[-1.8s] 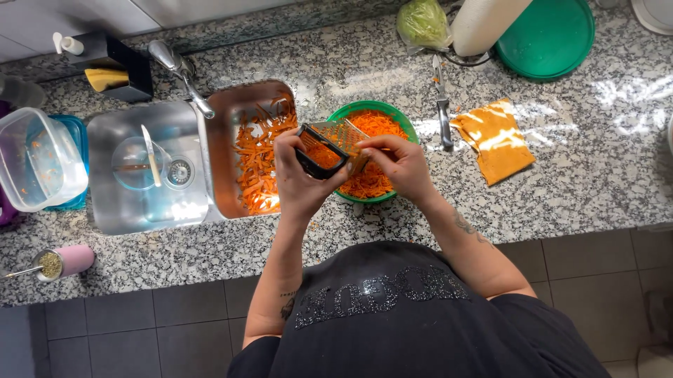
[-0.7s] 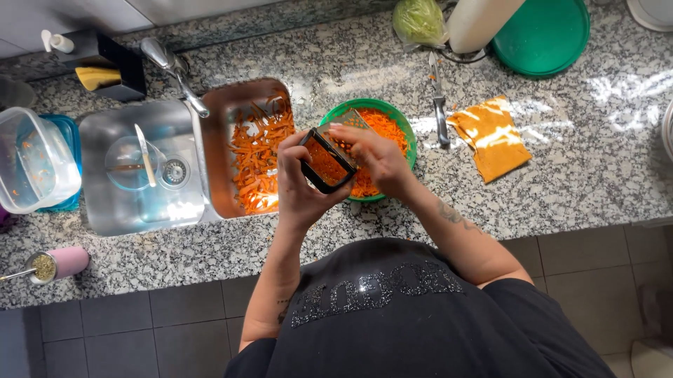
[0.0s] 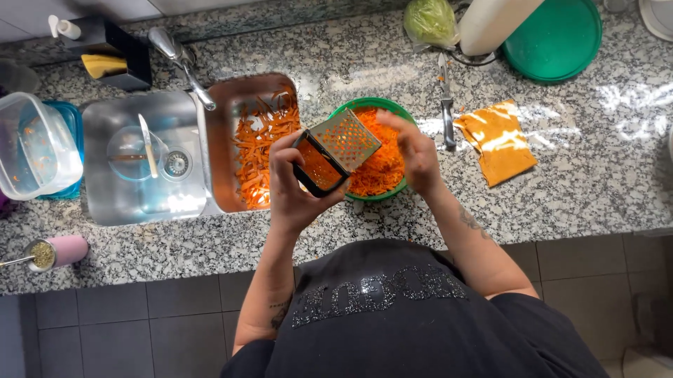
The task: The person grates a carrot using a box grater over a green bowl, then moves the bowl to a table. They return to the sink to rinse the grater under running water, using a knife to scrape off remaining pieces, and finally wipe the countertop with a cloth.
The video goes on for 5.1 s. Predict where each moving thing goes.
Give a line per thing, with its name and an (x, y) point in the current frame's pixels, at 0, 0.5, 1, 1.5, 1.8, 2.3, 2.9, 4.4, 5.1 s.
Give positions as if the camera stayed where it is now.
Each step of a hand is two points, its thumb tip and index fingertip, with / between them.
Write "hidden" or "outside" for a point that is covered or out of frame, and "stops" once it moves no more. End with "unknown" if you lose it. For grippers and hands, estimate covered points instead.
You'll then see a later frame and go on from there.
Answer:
metal box grater: (336, 151) (354, 160) (353, 139) (360, 121) (325, 111) (334, 101) (349, 98) (333, 93) (337, 98)
left hand: (342, 179)/(300, 166) (353, 191)/(315, 168) (368, 202)/(323, 112) (363, 163)/(327, 100) (289, 108)/(314, 97) (295, 95)/(333, 93) (319, 89)/(345, 89) (311, 82)/(296, 87) (330, 94)/(278, 77)
right hand: (400, 136)/(377, 120) (390, 183)/(379, 120) (345, 184)/(372, 101) (355, 168)/(379, 95) (394, 158)/(397, 123) (338, 139)/(341, 142) (339, 138)/(335, 122) (350, 132)/(340, 134) (377, 138)/(368, 136)

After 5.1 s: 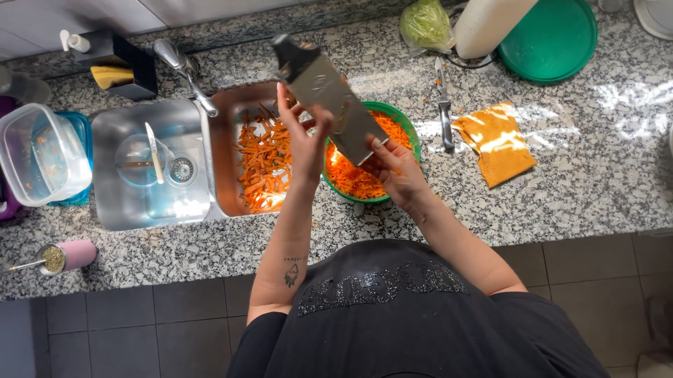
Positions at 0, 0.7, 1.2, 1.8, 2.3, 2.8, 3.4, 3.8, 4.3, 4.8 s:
metal box grater: (334, 105) (318, 100) (336, 87) (347, 84) (314, 78) (303, 86) (327, 85) (318, 85) (340, 147) (348, 143)
left hand: (327, 101)/(278, 85) (296, 88)/(319, 98) (324, 90)/(315, 104) (333, 87)/(323, 95) (298, 83)/(296, 94) (262, 79)/(298, 75) (311, 87)/(308, 97) (313, 93)/(294, 89) (342, 172)/(316, 118) (327, 201)/(271, 140)
right hand: (374, 143)/(365, 140) (378, 163)/(372, 156) (327, 109)/(335, 116) (338, 121)/(332, 113) (376, 185)/(373, 171) (381, 169)/(376, 165) (338, 128)/(328, 118) (381, 171)/(370, 155) (401, 129)/(378, 138) (399, 148)/(404, 143)

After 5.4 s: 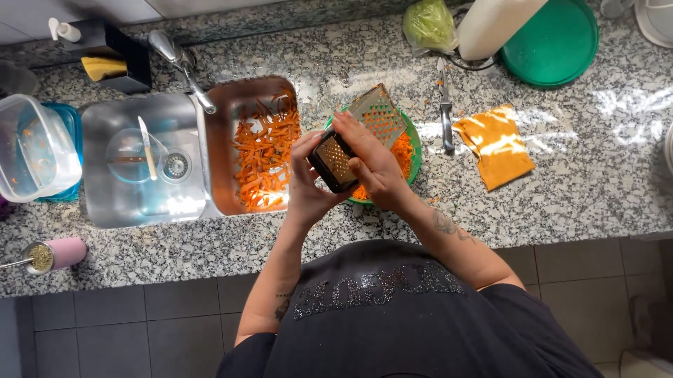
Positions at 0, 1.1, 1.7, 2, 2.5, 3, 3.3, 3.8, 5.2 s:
metal box grater: (361, 139) (345, 148) (312, 162) (224, 69) (256, 33) (260, 51) (260, 51) (260, 51) hidden
green bowl of grated carrot: (373, 154) (373, 154) (373, 154) (357, 149) (348, 140) (349, 145) (354, 148) (203, 219) outside
left hand: (358, 182)/(318, 138) (347, 194)/(331, 145) (324, 206)/(291, 156) (256, 100)/(182, 57) (271, 47)/outside (280, 121)/(261, 100) (320, 171)/(315, 161) (185, 273)/(181, 249) outside
right hand: (349, 160)/(334, 118) (400, 125)/(405, 106) (376, 143)/(376, 122) (401, 149)/(399, 135) (388, 167)/(399, 152) (431, 193)/(441, 183) (448, 213)/(463, 197) (341, 172)/(369, 143) (184, 367)/(177, 358)

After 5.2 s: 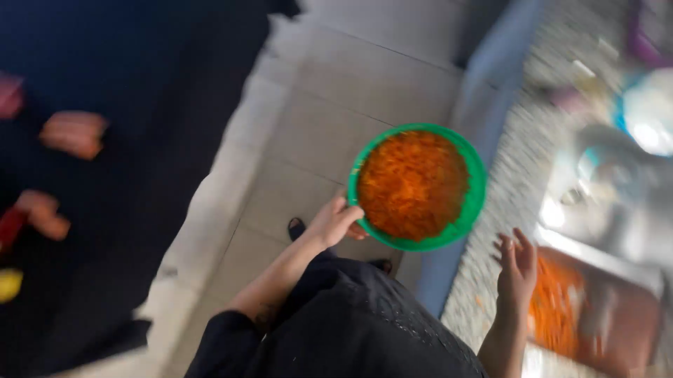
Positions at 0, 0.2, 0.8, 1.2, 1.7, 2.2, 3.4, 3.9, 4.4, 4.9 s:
green bowl of grated carrot: (416, 187) (368, 167) (210, 140) (151, 162) (58, 203) (56, 185) hidden hidden hidden hidden
left hand: (364, 210)/(373, 194) (316, 194)/(315, 162) (183, 174)/(186, 175) (143, 185)/(152, 194) (50, 209)/(58, 218) (34, 185)/(47, 203) (389, 131)/(388, 135) (551, 205)/(538, 206) (529, 324)/(518, 316) outside
right hand: (509, 243)/(515, 231) (433, 201)/(428, 180) (235, 128)/(233, 121) (160, 94)/(166, 101) (96, 102)/(93, 70) (99, 101)/(112, 108) (407, 225)/(413, 229) (463, 358)/(462, 355) outside outside

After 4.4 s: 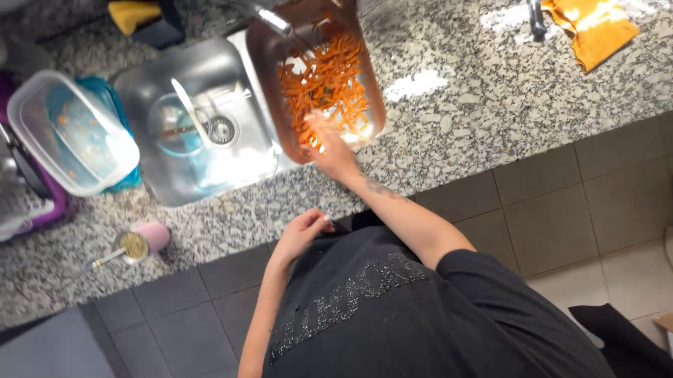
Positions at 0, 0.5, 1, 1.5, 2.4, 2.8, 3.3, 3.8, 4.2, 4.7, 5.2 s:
left hand: (328, 217)/(331, 223) (356, 121)/(356, 111) (430, 250)/(436, 242) outside outside outside outside outside outside (351, 271)/(348, 264) (304, 130)/(302, 128)
right hand: (292, 144)/(307, 120) (450, 158)/(451, 146) outside outside outside outside outside outside (542, 326)/(551, 330) (544, 123)/(565, 111) (352, 135)/(346, 111)

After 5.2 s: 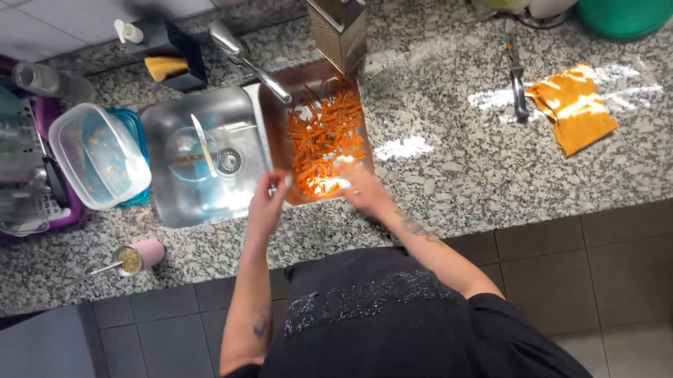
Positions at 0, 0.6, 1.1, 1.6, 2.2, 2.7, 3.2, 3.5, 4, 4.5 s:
metal box grater: (339, 34) (339, 34) (339, 34) (339, 34) (339, 34) (322, 78) (311, 125) (290, 119) (295, 123) (302, 119)
left hand: (288, 181)/(288, 178) (226, 53)/(225, 27) (281, 107)/(288, 105) (294, 92)/(302, 90) (225, 44)/(223, 22) (241, 95)/(212, 65) (262, 132)/(264, 140) (264, 121)/(262, 116) (282, 117)/(285, 114) (279, 130)/(285, 122)
right hand: (334, 187)/(333, 165) (272, 107)/(277, 116) (288, 109)/(291, 117) (290, 108)/(291, 110) (319, 41)/(330, 34) (304, 80)/(333, 61) (319, 127)/(337, 112) (322, 133)/(351, 110) (293, 131)/(296, 105) (308, 148)/(308, 91)

